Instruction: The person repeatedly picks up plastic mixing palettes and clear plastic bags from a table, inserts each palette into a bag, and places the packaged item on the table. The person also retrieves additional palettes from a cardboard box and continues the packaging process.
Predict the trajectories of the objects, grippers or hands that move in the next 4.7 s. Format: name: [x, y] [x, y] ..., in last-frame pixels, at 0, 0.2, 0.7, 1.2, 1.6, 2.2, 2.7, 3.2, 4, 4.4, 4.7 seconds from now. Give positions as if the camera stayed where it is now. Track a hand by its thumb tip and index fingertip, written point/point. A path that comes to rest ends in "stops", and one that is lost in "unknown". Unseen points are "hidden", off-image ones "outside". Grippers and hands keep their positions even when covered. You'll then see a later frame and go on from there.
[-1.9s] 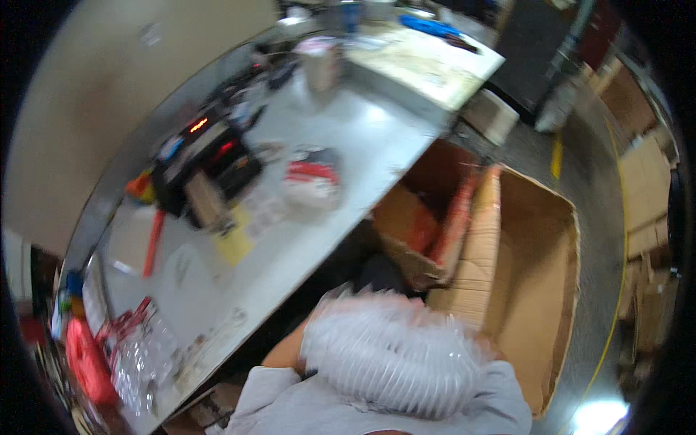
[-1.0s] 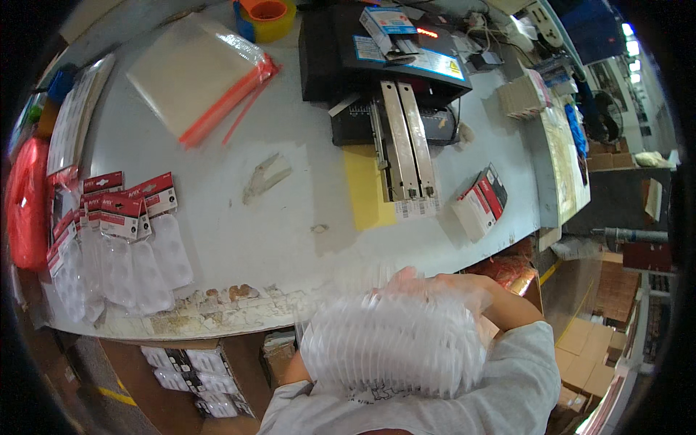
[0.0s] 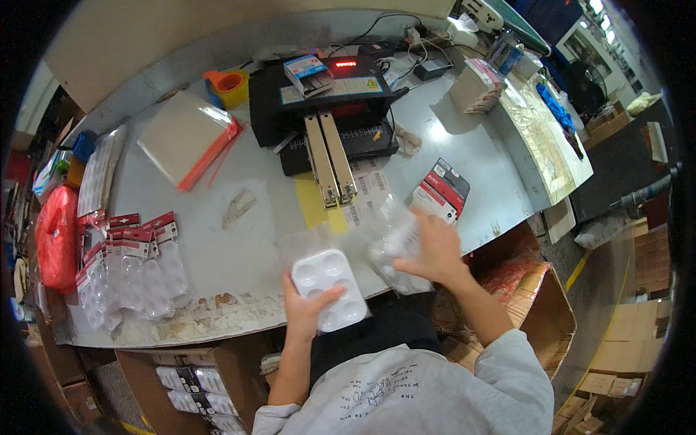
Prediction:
stack of bagged white palettes: [396, 253] [374, 246] [387, 285] [412, 293] [396, 247] [400, 236] [405, 237] [387, 248] [398, 225] stops
stack of bagged white palettes: [328, 289] [347, 291] [326, 308] [337, 317] [332, 284] [345, 271] [347, 273] [330, 286] [332, 264] stops
bagged white six-well palette: hidden hidden hidden hidden hidden hidden hidden hidden [385, 283] [362, 299] [358, 293]
left hand: [337, 288]/[303, 265] [357, 288]/[312, 269] [338, 315]/[317, 280] [358, 324]/[297, 293] [330, 278]/[298, 264] [331, 274]/[295, 259] [340, 260]/[283, 233] [314, 282]/[300, 267] [365, 260]/[354, 256] [333, 262]/[346, 260] [331, 261]/[340, 257]
right hand: [399, 259]/[416, 208] [373, 257]/[398, 213] [399, 282]/[386, 265] [430, 316]/[400, 283] [392, 266]/[385, 238] [400, 276]/[416, 224] [401, 268]/[415, 225] [383, 284]/[403, 236] [407, 276]/[408, 264] [426, 209]/[450, 169] [430, 206]/[449, 168]

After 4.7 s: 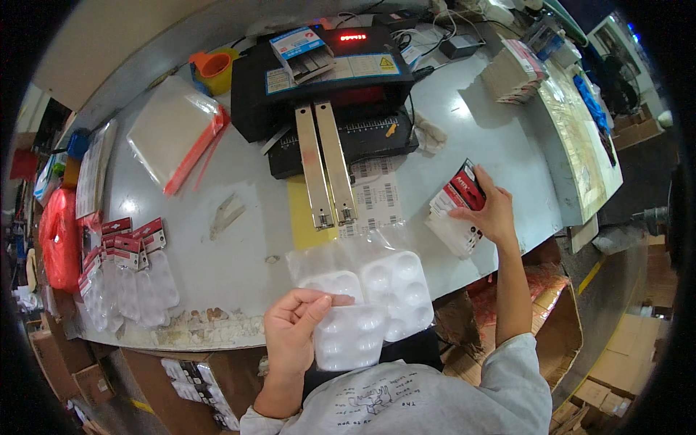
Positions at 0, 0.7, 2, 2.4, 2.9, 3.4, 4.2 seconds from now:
stack of bagged white palettes: [329, 285] [329, 285] [329, 285] [329, 285] [329, 285] [329, 285] [345, 317]
bagged white six-well palette: [350, 337] [363, 339] [358, 330] [348, 301] [346, 284] [346, 283] [207, 281]
red Artix header card: [461, 192] [383, 268] [338, 257] [333, 232] [324, 214] [324, 214] [173, 252]
left hand: [322, 299]/[334, 291] [343, 301]/[355, 300] [308, 283]/[312, 297] [305, 252]/[308, 266] [301, 233]/[304, 246] [301, 234]/[305, 245] [338, 306]/[301, 295]
right hand: [450, 216]/[477, 170] [378, 282]/[384, 260] [384, 266]/[389, 279] [371, 240]/[374, 251] [366, 220]/[367, 231] [366, 220]/[367, 232] [417, 295]/[431, 262]

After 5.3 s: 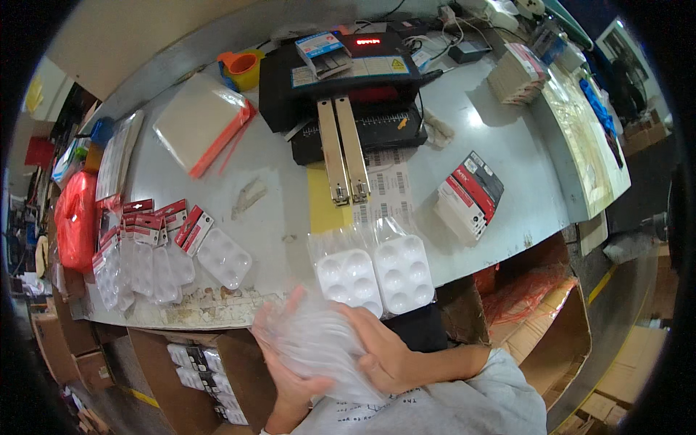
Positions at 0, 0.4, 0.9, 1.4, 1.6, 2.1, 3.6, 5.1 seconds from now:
stack of bagged white palettes: [403, 274] [404, 273] [423, 260] stops
stack of bagged white palettes: [318, 348] [296, 298] [307, 265] stops
bagged white six-well palette: hidden hidden [317, 292] [361, 281] [359, 300] [368, 305] [363, 284] [355, 285]
red Artix header card: hidden [471, 190] [471, 190] [469, 182] [473, 177] [387, 247] [346, 223] [344, 219]
left hand: [333, 369]/[278, 308] [298, 285]/[276, 267] [313, 282]/[287, 269] [341, 266]/[332, 267] [324, 268]/[329, 266] [354, 270]/[358, 274] [323, 234]/[327, 256] [316, 237]/[319, 254]
right hand: [343, 366]/[341, 308] [411, 271]/[430, 238] [464, 203]/[493, 172] [456, 192]/[484, 161] [461, 181]/[481, 160] [377, 249]/[381, 237] [382, 224]/[383, 233] [381, 224]/[380, 234]

